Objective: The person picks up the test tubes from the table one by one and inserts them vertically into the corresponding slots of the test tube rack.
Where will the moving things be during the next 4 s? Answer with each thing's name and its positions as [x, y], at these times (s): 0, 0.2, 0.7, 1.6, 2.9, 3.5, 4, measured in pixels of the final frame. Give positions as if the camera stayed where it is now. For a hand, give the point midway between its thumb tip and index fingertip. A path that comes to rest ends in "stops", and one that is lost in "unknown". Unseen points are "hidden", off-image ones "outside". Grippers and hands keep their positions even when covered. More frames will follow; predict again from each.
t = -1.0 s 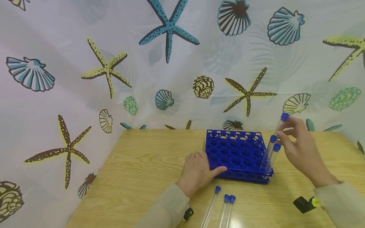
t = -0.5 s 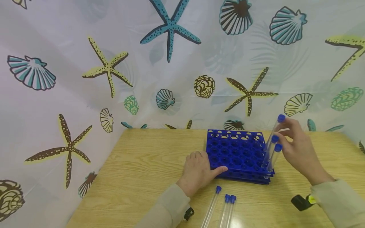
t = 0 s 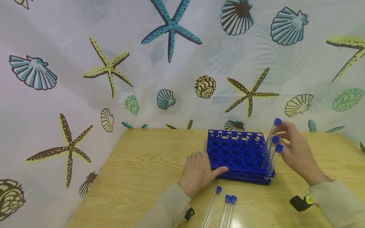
clear test tube with blue cap: [270, 137] [269, 140] [267, 143] stops
right hand: [272, 130] [271, 134] [268, 139] [270, 140] [263, 167] stops

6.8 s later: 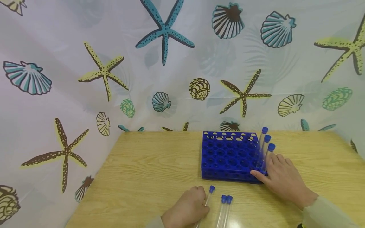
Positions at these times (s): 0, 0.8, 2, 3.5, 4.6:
clear test tube with blue cap: [205, 207] [205, 202] [220, 173] [251, 150] [254, 157]
left hand: [205, 201] [207, 193] [222, 165] [249, 146] [252, 154]

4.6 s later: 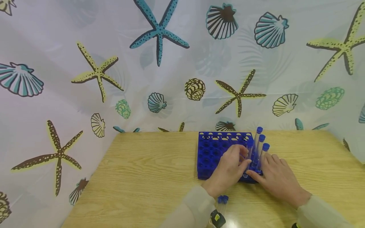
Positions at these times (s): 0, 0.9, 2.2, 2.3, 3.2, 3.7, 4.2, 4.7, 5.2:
clear test tube with blue cap: [220, 203] [220, 203] [220, 203] [220, 203] [215, 217] [214, 215] [212, 214] [211, 210] [215, 202]
left hand: [247, 154] [246, 156] [222, 181] [221, 184] [212, 208] [212, 208] [211, 208] [212, 204] [217, 188]

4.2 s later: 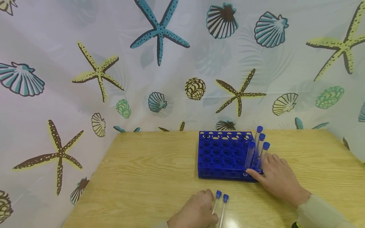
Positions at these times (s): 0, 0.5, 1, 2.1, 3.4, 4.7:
clear test tube with blue cap: [214, 212] [212, 208] [216, 199] [231, 158] [243, 139] [248, 149]
left hand: [212, 207] [212, 203] [218, 187] [231, 150] [242, 134] [246, 144]

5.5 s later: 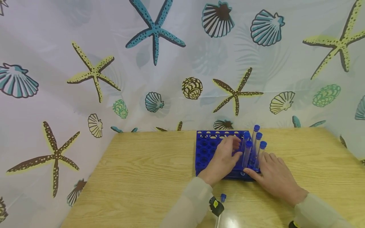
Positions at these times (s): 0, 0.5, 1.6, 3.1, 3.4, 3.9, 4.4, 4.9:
clear test tube with blue cap: [218, 218] [218, 218] [218, 218] [219, 212] [220, 206] [222, 189] [229, 160] [233, 147]
left hand: [239, 145] [230, 151] [219, 194] [219, 209] [222, 201] [225, 178] [230, 155] [232, 140]

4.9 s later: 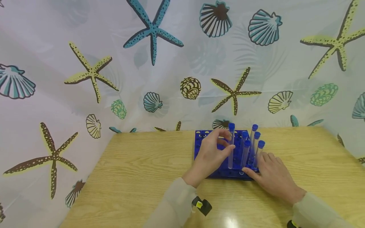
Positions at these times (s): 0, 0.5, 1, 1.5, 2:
clear test tube with blue cap: [231, 147] [232, 134] [237, 129] [239, 133] [239, 140]
left hand: [231, 140] [231, 128] [235, 123] [238, 127] [239, 135]

